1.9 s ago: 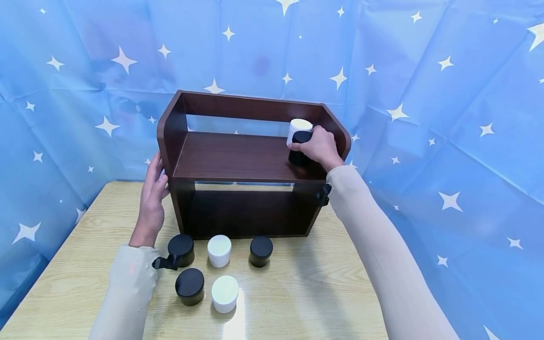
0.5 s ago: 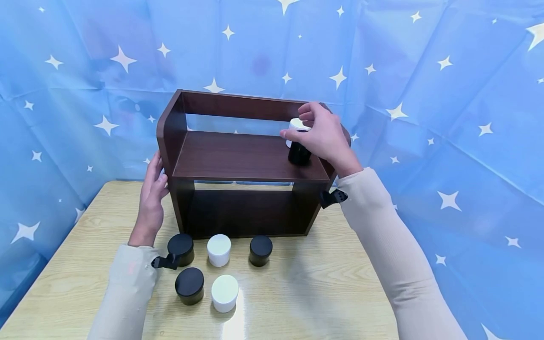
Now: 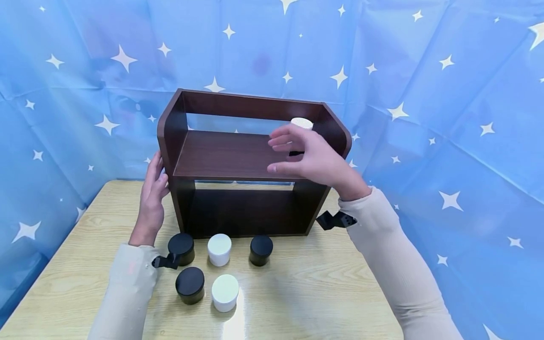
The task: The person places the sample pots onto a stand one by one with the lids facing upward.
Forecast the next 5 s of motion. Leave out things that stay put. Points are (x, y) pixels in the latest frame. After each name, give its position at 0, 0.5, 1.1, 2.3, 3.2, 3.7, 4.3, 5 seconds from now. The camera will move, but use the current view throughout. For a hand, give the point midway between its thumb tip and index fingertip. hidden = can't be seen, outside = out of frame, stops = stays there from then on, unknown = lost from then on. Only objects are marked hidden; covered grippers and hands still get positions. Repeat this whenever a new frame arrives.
right hand: (276, 152) (272, 185) (269, 204) (265, 220) (261, 242) (260, 248) stops

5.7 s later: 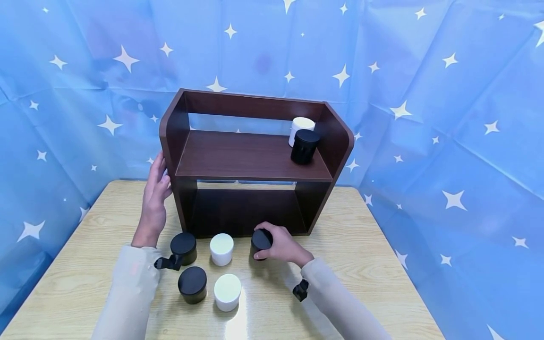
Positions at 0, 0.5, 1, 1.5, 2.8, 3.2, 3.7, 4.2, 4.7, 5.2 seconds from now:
black sample pot: (262, 244) (264, 239) (264, 236) (261, 233) (260, 223) (261, 218) (262, 214) (265, 206) (268, 194) (272, 175)
right hand: (260, 244) (262, 239) (263, 235) (260, 232) (257, 220) (257, 215) (258, 211) (260, 202) (265, 190) (269, 170)

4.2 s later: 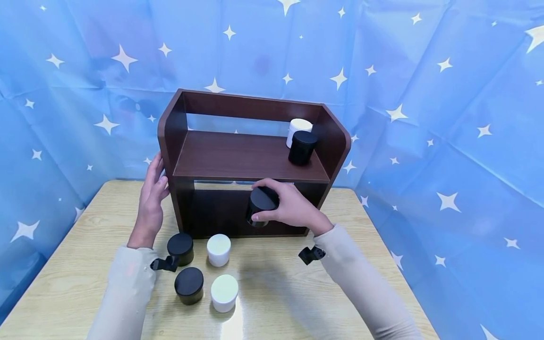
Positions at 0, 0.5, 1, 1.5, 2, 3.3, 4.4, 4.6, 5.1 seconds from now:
black sample pot: (263, 206) (267, 194) (270, 175) (270, 158) (267, 150) (268, 140) (266, 135) stops
right hand: (258, 203) (263, 191) (267, 170) (269, 150) (268, 142) (270, 128) (272, 122) stops

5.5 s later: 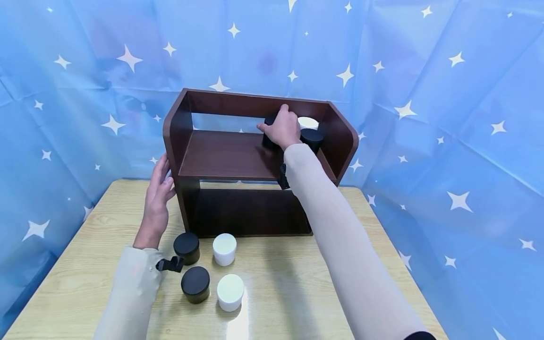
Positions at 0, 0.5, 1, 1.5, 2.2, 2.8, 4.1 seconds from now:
right hand: (276, 117) (276, 103) (273, 99) (261, 116) (252, 186) (240, 256) (229, 296)

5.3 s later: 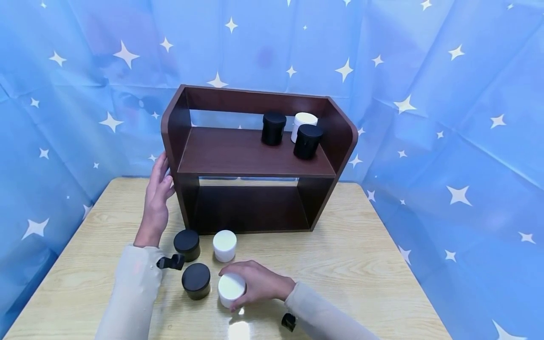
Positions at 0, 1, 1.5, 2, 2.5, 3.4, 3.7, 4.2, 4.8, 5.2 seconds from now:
white sample pot: (231, 290) (241, 278) (252, 254) (259, 233) (268, 211) (280, 183) (283, 170) (281, 152) (276, 147) (275, 144)
right hand: (231, 294) (240, 280) (251, 254) (259, 234) (268, 210) (280, 179) (283, 167) (283, 145) (279, 139) (280, 133)

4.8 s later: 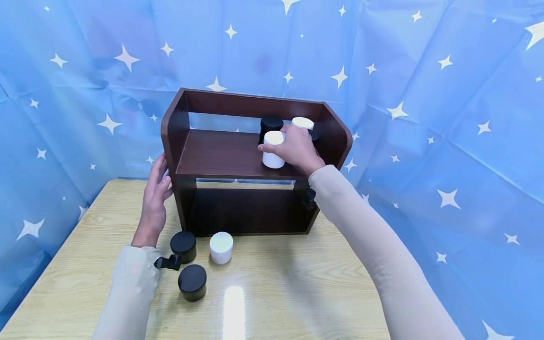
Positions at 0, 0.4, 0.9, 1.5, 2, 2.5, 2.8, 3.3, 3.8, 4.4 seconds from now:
right hand: (277, 142) (278, 136) (277, 136) (277, 135) (278, 131) (276, 127) (277, 124) (279, 116) (283, 119) (326, 106)

